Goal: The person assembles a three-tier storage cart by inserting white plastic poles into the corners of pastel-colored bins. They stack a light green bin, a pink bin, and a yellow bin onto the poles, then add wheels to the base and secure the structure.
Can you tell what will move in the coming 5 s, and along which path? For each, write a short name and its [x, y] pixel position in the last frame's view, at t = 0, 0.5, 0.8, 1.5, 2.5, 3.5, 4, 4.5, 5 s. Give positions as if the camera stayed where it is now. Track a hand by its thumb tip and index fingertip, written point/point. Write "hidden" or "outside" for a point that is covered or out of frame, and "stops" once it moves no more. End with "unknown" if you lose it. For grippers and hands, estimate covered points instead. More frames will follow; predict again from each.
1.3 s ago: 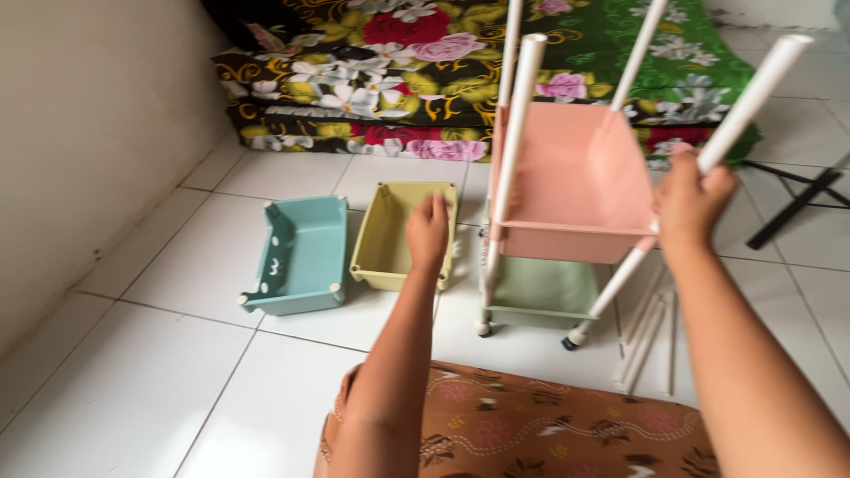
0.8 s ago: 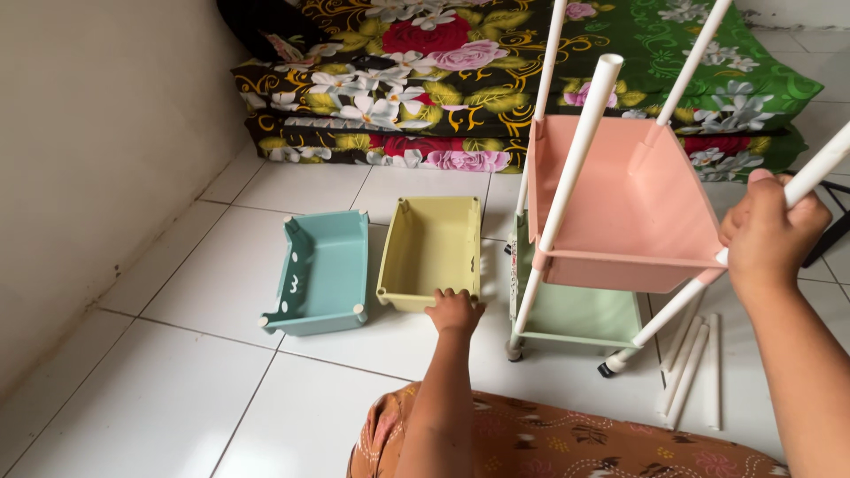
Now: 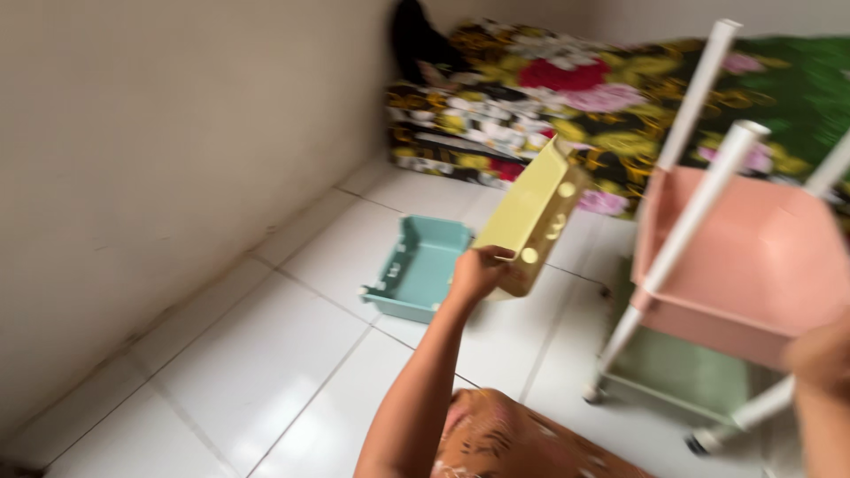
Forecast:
yellow plastic bin: [534, 216] [400, 192] [310, 207] [254, 171] outside outside outside outside outside
wheeled cart with pink and green bins and white poles: [737, 272] hidden hidden hidden outside outside stops
left hand: [511, 266]/[509, 253] [384, 316]/[380, 298] [316, 318]/[317, 268] [142, 235]/[156, 204] outside [819, 136]/[798, 66] [803, 153]/[830, 82] [808, 160]/[820, 88] [786, 151]/[796, 84]
right hand: [785, 238]/[844, 231] [390, 197]/[480, 108] [304, 227]/[351, 157] [313, 181]/[345, 99] outside outside outside outside outside

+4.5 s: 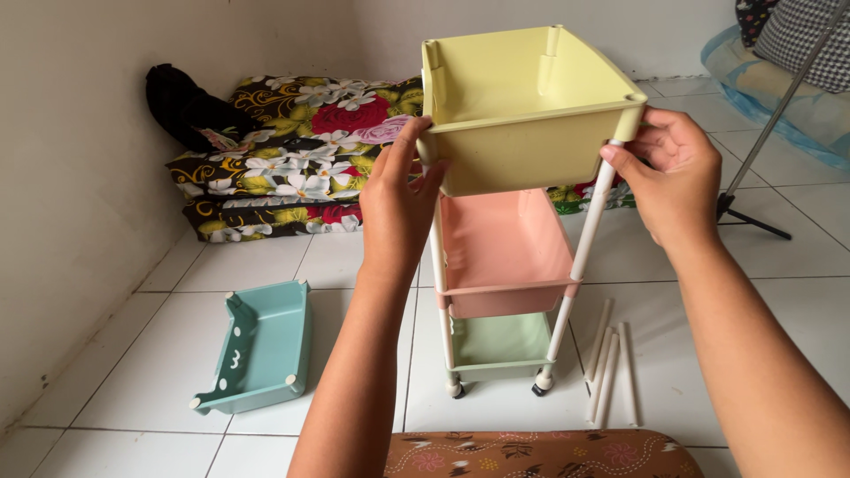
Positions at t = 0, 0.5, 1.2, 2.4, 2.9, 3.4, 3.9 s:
yellow plastic bin: [527, 110] [522, 111] [517, 113] [426, 121] [385, 128] stops
wheeled cart with pink and green bins and white poles: [505, 255] [503, 256] [501, 260] [430, 259] [429, 266] stops
left hand: [445, 165]/[424, 118] [434, 162]/[412, 117] [442, 165]/[414, 120] [306, 143]/[322, 126] [492, 121]/[492, 86] [497, 113]/[507, 102] [501, 113]/[508, 101]
right hand: [609, 149]/[631, 117] [619, 139]/[624, 118] [609, 131]/[625, 105] [545, 148]/[559, 118] [524, 144]/[523, 132] [511, 154]/[511, 140] [510, 156]/[510, 139]

